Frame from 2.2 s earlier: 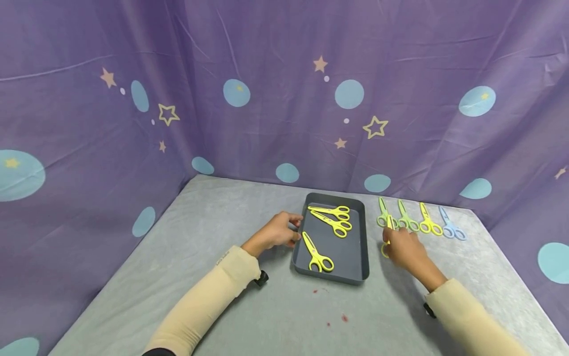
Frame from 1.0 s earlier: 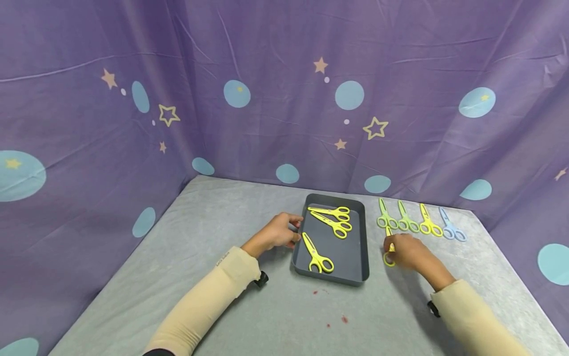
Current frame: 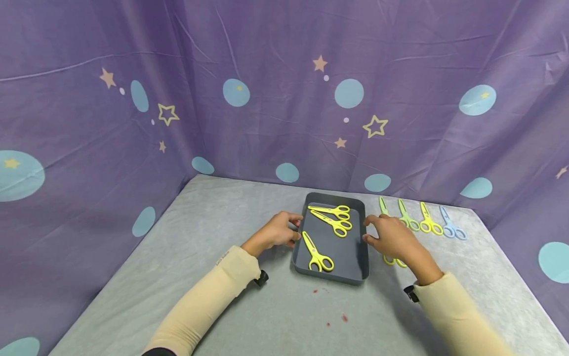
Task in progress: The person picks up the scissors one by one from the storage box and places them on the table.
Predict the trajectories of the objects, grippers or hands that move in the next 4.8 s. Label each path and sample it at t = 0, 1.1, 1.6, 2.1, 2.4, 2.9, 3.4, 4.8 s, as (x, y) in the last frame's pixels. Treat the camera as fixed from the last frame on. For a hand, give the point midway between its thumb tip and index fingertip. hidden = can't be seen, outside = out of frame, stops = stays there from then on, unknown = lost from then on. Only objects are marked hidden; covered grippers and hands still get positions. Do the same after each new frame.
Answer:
yellow scissors: (316, 254) (316, 254) (313, 252) (316, 250) (316, 249) (324, 243) (345, 225) (415, 241)
right hand: (357, 231) (316, 253) (307, 258) (309, 257) (312, 260) (318, 255) (337, 239) (405, 252)

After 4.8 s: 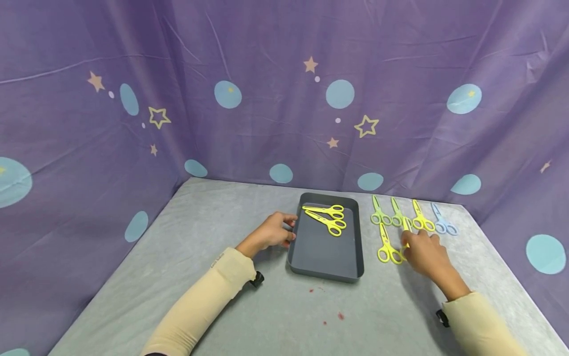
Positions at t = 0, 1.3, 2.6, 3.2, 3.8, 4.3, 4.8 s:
yellow scissors: (328, 222) (328, 222) (328, 222) (328, 222) (325, 221) (325, 219) (332, 209)
right hand: (398, 249) (400, 250) (338, 213) (325, 224) (320, 228) (322, 229) (328, 221)

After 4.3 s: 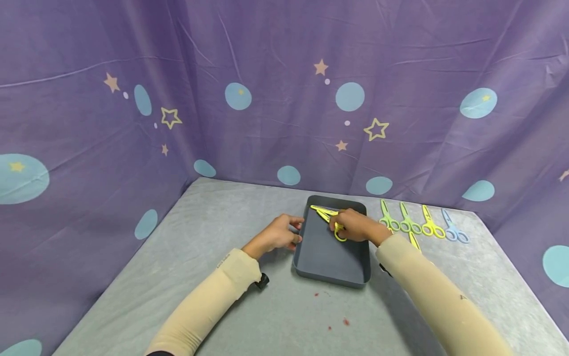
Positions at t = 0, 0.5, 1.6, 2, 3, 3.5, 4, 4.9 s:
yellow scissors: (332, 222) (339, 212) (395, 212) (421, 225) (444, 254) (443, 254) (445, 258) (446, 259)
right hand: (329, 232) (335, 224) (388, 226) (411, 238) (434, 261) (433, 262) (428, 248) (363, 203)

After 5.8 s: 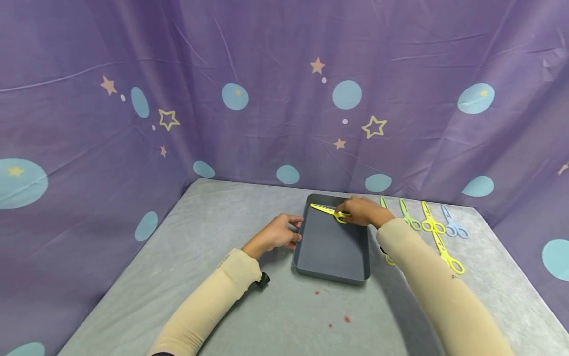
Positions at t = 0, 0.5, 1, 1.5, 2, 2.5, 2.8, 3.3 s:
yellow scissors: (333, 212) (333, 214) (334, 217) (336, 206) (362, 198) (409, 211) (433, 219) (466, 242)
right hand: (332, 217) (329, 220) (329, 225) (333, 216) (358, 209) (402, 223) (426, 234) (455, 253)

